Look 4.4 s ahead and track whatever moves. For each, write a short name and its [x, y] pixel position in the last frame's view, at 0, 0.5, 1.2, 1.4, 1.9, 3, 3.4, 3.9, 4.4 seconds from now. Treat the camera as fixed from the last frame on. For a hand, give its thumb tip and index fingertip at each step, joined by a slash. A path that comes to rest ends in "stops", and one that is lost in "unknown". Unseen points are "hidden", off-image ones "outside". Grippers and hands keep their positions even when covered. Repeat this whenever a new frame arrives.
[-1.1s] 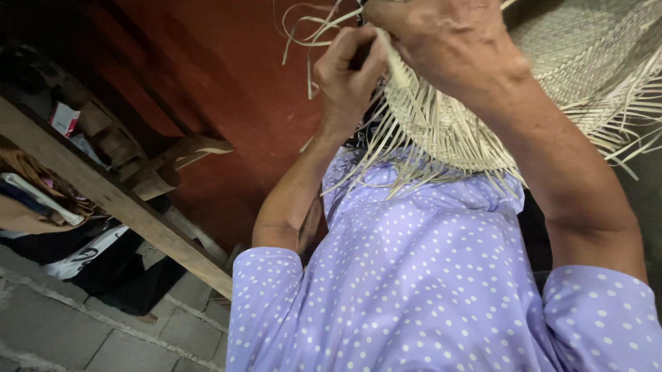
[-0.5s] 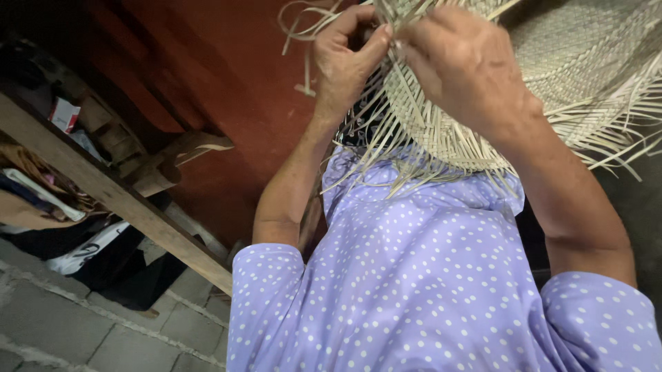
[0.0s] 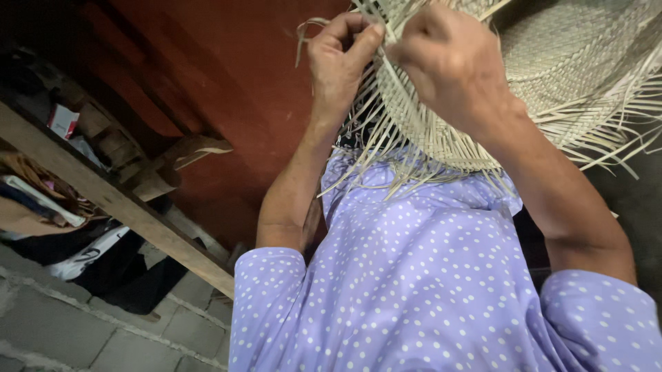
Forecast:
unfinished woven straw hat: [522, 70] [531, 67] [525, 64] [523, 69] [537, 70] [518, 76] [523, 75] [526, 75] [529, 75]
long thin straw strip: hidden hidden [219, 145] [211, 144] [290, 141] [293, 222] [294, 224] [304, 227] [305, 217]
left hand: [380, 28]/[379, 34] [390, 22]/[384, 11] [387, 21]/[366, 13] [385, 18]/[368, 33] [378, 14]/[377, 29] [366, 77]/[368, 87] [365, 76]/[368, 82] [368, 77]/[368, 67] [367, 66]/[375, 67]
right hand: [397, 44]/[400, 48] [408, 37]/[399, 36] [341, 111]/[338, 111] [320, 119]/[316, 118] outside/[401, 22] [416, 24]/[415, 33] [381, 69]/[386, 61] [394, 74]/[378, 51] [384, 58]/[373, 48]

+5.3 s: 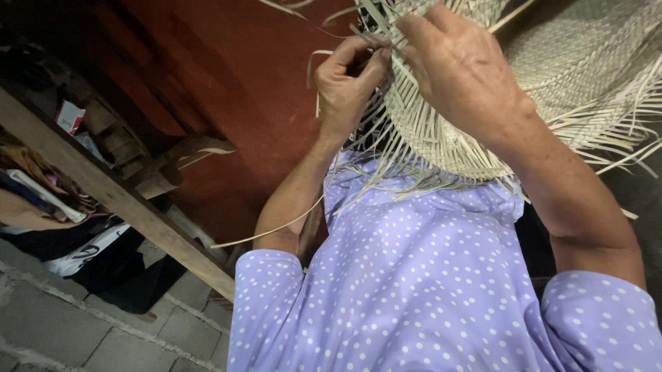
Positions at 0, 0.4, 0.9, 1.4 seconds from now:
long thin straw strip: [307, 212] [295, 217] [307, 215] [287, 207]
left hand: [384, 54]/[384, 44] [387, 40]/[389, 41] [390, 37]/[372, 24] [387, 33]/[378, 49]
right hand: [398, 54]/[393, 31] [407, 60]/[406, 70] [397, 43]/[391, 38] [327, 118]/[309, 98]

